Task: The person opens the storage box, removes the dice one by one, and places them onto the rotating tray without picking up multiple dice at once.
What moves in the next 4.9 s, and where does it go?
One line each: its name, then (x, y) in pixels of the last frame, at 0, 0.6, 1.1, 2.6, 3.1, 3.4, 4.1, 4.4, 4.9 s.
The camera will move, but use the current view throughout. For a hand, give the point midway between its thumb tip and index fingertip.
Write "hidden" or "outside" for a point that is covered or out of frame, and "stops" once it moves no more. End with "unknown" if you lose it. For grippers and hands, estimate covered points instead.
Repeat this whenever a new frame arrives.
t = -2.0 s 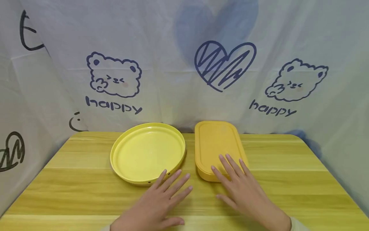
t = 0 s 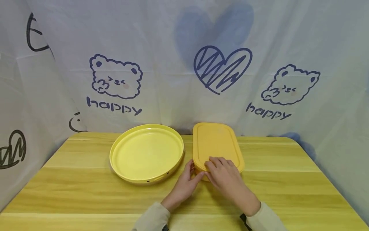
orange-yellow plastic box lid: (217, 147) (221, 144) (221, 141) (245, 125) (263, 141) (268, 143) (270, 150) (270, 155) (267, 160)
right hand: (204, 166) (209, 158) (213, 151) (256, 136) (274, 145) (281, 151) (285, 158) (285, 166) (286, 165)

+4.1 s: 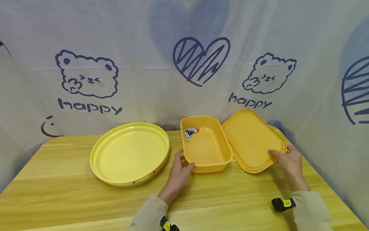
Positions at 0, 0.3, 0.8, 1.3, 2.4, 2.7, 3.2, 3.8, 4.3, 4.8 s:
orange-yellow plastic box lid: (253, 141) (253, 146) (251, 151) (245, 150) stops
left hand: (187, 153) (187, 154) (187, 154) (180, 151) (130, 173) (130, 176) stops
right hand: (267, 146) (268, 154) (269, 153) (263, 147) (256, 147) (255, 148) (241, 136) (198, 118) (186, 122) (187, 131)

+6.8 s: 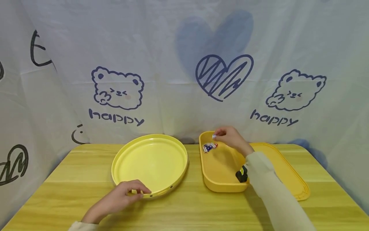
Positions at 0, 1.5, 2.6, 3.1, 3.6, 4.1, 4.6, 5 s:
small white die: (214, 137) (181, 155) (167, 167) (172, 163) (178, 160) stops
right hand: (211, 136) (180, 154) (165, 165) (168, 162) (177, 143) (198, 126) (211, 131) (215, 140)

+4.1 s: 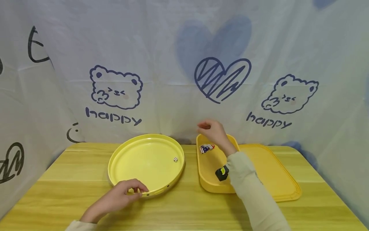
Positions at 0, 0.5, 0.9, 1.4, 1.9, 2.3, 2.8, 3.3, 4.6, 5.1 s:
small red die: (213, 146) (213, 146) (213, 146) (213, 146) (212, 146) (213, 146) (209, 140) (205, 132) (185, 149) (174, 164)
right hand: (196, 127) (208, 132) (212, 141) (209, 144) (209, 146) (209, 145) (207, 139) (203, 132) (183, 148) (172, 162)

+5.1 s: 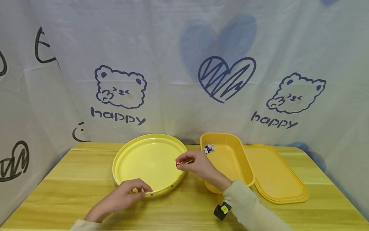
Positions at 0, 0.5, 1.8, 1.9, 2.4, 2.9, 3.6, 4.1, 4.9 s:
small red die: (178, 164) (174, 169) (167, 180) stops
right hand: (176, 162) (173, 167) (173, 166) (173, 165) (174, 163) (186, 144) (201, 131) (206, 131) (213, 141)

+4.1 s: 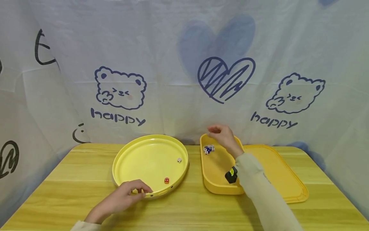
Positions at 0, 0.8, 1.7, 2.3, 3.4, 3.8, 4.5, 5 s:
small white die: hidden hidden (213, 149) (213, 149) (212, 137) (212, 136) (208, 135) (202, 139)
right hand: (206, 131) (213, 142) (211, 148) (210, 149) (210, 137) (210, 136) (206, 134) (200, 139)

